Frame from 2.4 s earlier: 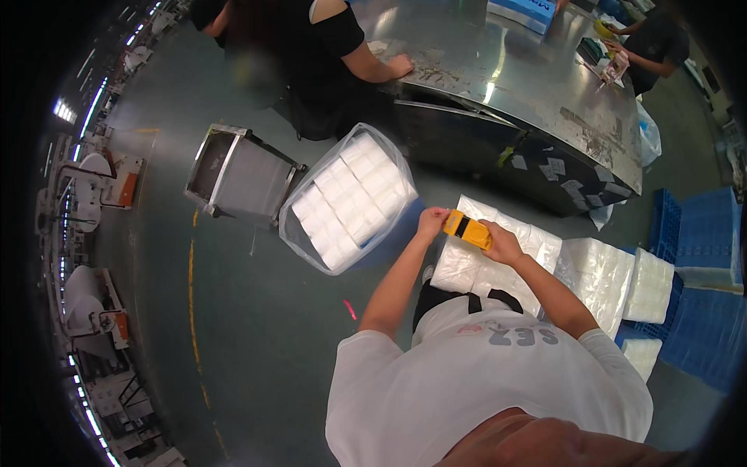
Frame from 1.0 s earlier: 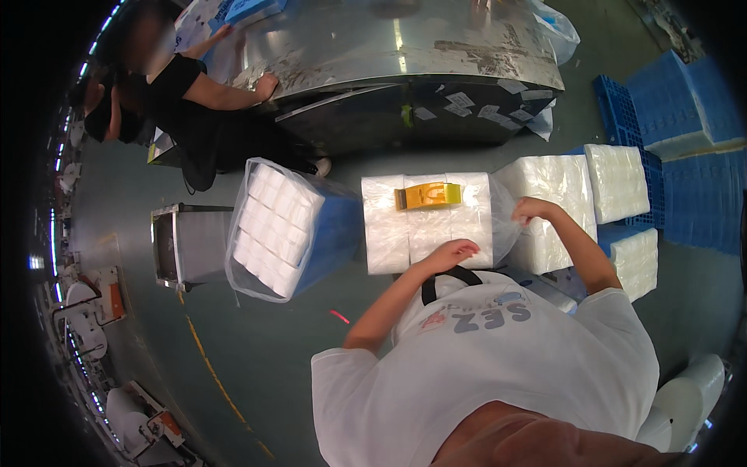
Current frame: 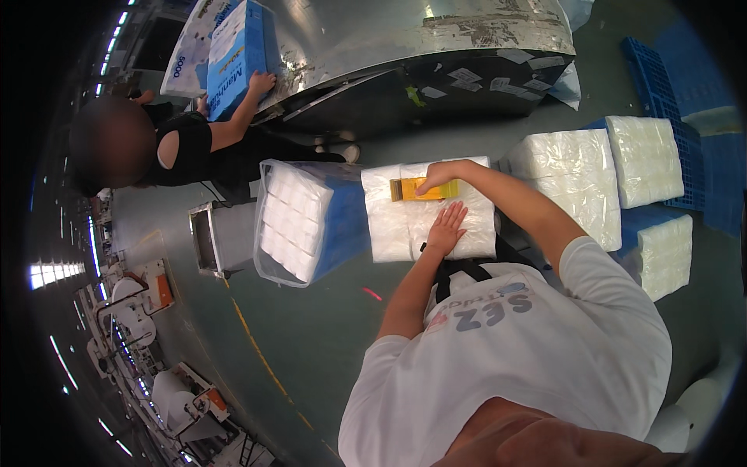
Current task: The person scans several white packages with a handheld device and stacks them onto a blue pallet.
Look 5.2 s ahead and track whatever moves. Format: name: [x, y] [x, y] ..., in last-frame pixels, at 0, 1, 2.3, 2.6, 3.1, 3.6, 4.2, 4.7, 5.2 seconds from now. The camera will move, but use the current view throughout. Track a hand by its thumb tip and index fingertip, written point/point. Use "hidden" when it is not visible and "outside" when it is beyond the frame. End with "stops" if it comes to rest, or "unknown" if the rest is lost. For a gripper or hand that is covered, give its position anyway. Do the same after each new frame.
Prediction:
yellow tape dispenser: [425, 189] [519, 195] [420, 219] [412, 216] [521, 219] [518, 216] [506, 243] [424, 251] [426, 245]
left hand: [466, 231]/[465, 208] [491, 206]/[490, 182] [388, 213]/[371, 216] [416, 238]/[416, 242] [465, 255]/[473, 233] [466, 244]/[471, 221] [479, 218]/[483, 203] [400, 236]/[404, 234] [397, 236]/[378, 241]
right hand: [416, 193]/[435, 186] [502, 202]/[513, 199] [414, 222]/[439, 213] [405, 218]/[430, 216] [520, 226]/[539, 218] [500, 219]/[510, 213] [517, 261]/[528, 258] [419, 260]/[439, 252] [426, 247]/[451, 241]

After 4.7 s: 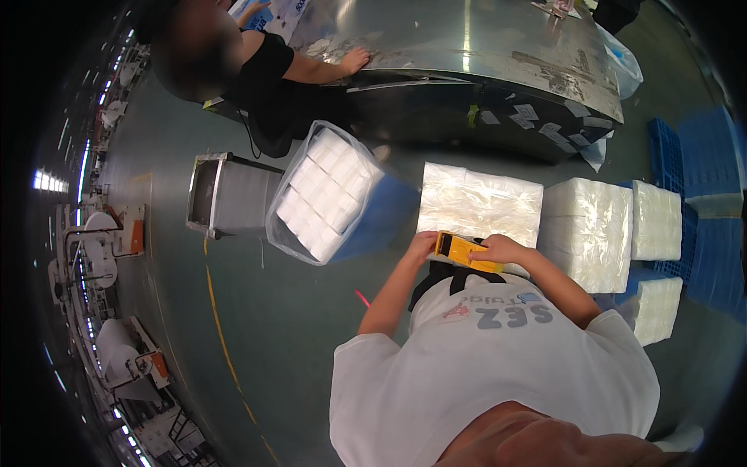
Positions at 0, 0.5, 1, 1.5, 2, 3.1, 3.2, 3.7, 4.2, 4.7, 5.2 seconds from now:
yellow tape dispenser: [469, 253] [474, 248] [589, 276] [552, 268] [601, 228] [607, 230] stops
left hand: [441, 235]/[444, 235] [422, 239]/[402, 238] [457, 227]/[451, 207] [486, 270]/[504, 248] [499, 253]/[499, 225] [502, 241]/[506, 213] [504, 257]/[515, 233] [531, 383]/[546, 365] unknown
right hand: [472, 258]/[486, 257] [477, 249]/[495, 251] [585, 277]/[597, 279] [543, 267]/[553, 272] [583, 240]/[594, 236] [462, 382]/[475, 387] [457, 387]/[468, 392] [449, 417]/[448, 417] [529, 422]/[526, 419] [587, 413]/[584, 411] [660, 351]/[660, 347]

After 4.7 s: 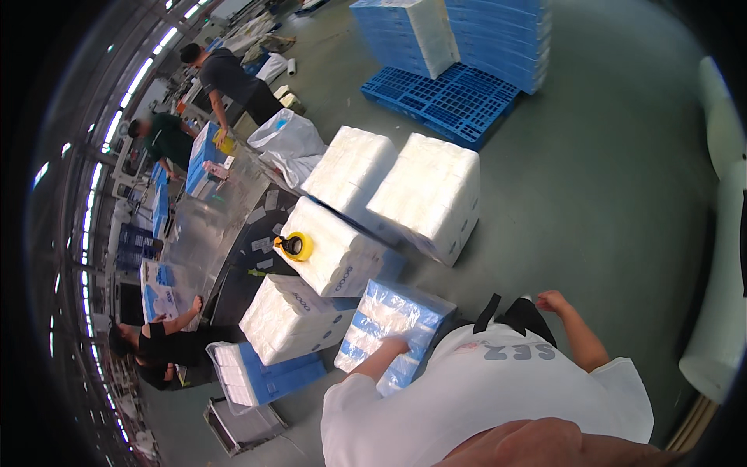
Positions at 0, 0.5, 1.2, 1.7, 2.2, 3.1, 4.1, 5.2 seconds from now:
white-topped toilet paper package: [428, 195] [428, 195] [426, 196] [437, 191] [464, 158] [548, 78] [512, 45] [487, 60]
left hand: [415, 350]/[406, 340] [464, 197]/[465, 198] [467, 182]/[468, 185] [481, 181]/[480, 184] [507, 169]/[513, 172] [563, 95]/[567, 100] [511, 61]/[515, 64] [485, 73]/[480, 76]
right hand: [540, 295]/[538, 297] [498, 167]/[496, 165] [425, 157]/[421, 155] [444, 156]/[450, 155] [486, 131]/[491, 134] [577, 84]/[581, 88] [530, 45]/[536, 48] [535, 84]/[525, 85]

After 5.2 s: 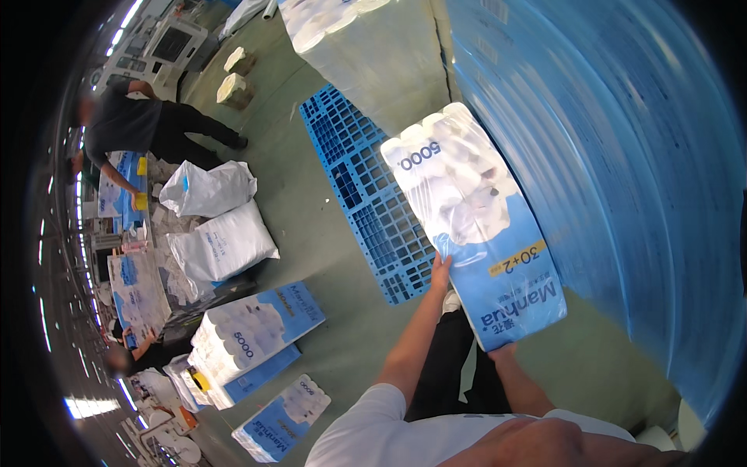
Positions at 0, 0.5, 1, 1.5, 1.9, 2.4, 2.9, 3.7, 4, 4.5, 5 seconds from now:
white-topped toilet paper package: [476, 225] [467, 204] stops
white-topped toilet paper package: [253, 333] [253, 333] [253, 333] [253, 333] [253, 333] [254, 343] [257, 341] [270, 351] [291, 361] [345, 377] [410, 407]
left hand: [448, 258]/[442, 247] [437, 235]/[429, 225] [408, 421]/[406, 416] [374, 422]/[379, 418] [277, 399]/[278, 392] [245, 369]/[250, 370] [241, 364]/[244, 363] [263, 386]/[269, 388] [292, 412]/[299, 415] [340, 438]/[347, 441] [394, 464]/outside
right hand: [518, 326]/[504, 313] [505, 306]/[494, 302] [541, 286]/[539, 290] [443, 340]/[445, 339] [260, 334]/[262, 328] [217, 331]/[212, 333] [218, 336]/[219, 331] [239, 360]/[245, 354] [277, 389]/[286, 388] [360, 425]/[368, 430] [430, 453]/[436, 457]

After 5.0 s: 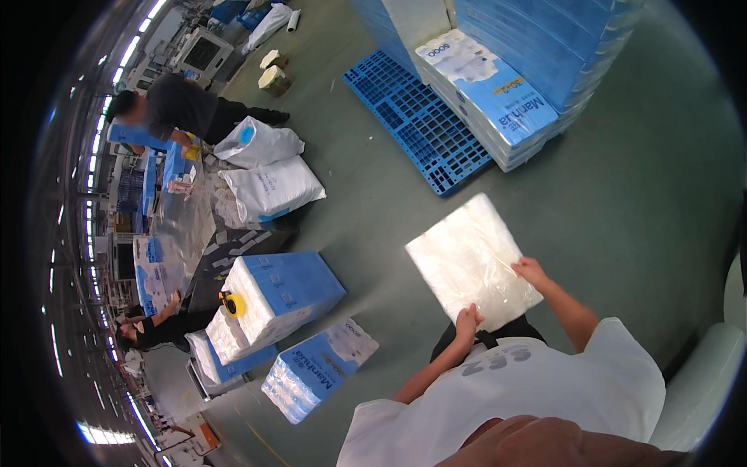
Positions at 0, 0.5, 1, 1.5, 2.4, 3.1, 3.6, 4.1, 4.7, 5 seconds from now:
white-topped toilet paper package: [473, 263] [504, 236] [481, 215] [436, 156] [442, 136] [434, 126] [435, 131] [438, 123] stops
left hand: [474, 303]/[478, 314] [480, 257]/[478, 267] [450, 242]/[450, 254] [397, 167]/[399, 171] [414, 158]/[402, 159] [421, 147]/[414, 144] [432, 198]/[428, 198] [395, 274]/[395, 273] [362, 363]/[362, 363] [326, 392]/[326, 396]
right hand: [511, 265]/[519, 271] [536, 259]/[537, 268] [511, 234]/[515, 242] [440, 132]/[447, 140] [503, 210]/[496, 222] [492, 173]/[483, 168] [502, 185]/[496, 195] [505, 176]/[509, 183] [315, 297]/[318, 296] [291, 348]/[290, 347]

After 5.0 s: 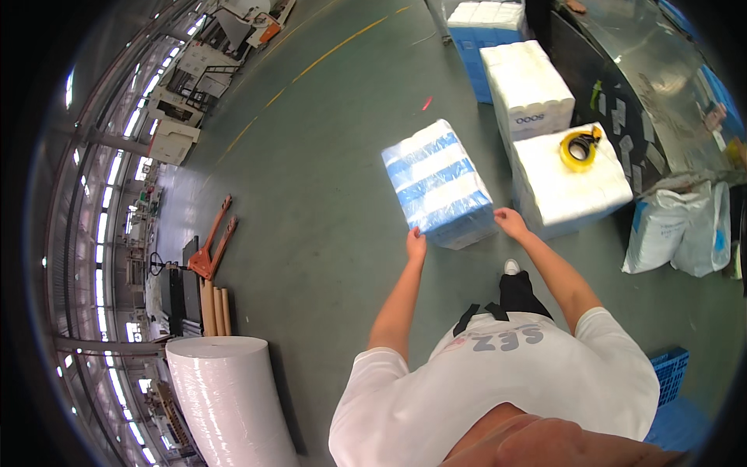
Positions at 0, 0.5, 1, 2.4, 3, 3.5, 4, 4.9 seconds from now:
blue-striped toilet paper package: [439, 183] [442, 190] [449, 188] [446, 204] [474, 261] [492, 327] [494, 396] outside
left hand: [421, 236]/[416, 227] [433, 223]/[431, 226] [441, 215]/[443, 221] [433, 239]/[435, 247] [446, 317]/[442, 325] [447, 371]/[442, 372] [446, 436]/[442, 434] outside
right hand: [494, 218]/[495, 213] [471, 202]/[474, 198] [483, 206]/[486, 196] [467, 242]/[468, 254] [484, 345]/[480, 350] [463, 409]/[456, 408] [446, 459]/[438, 454] outside

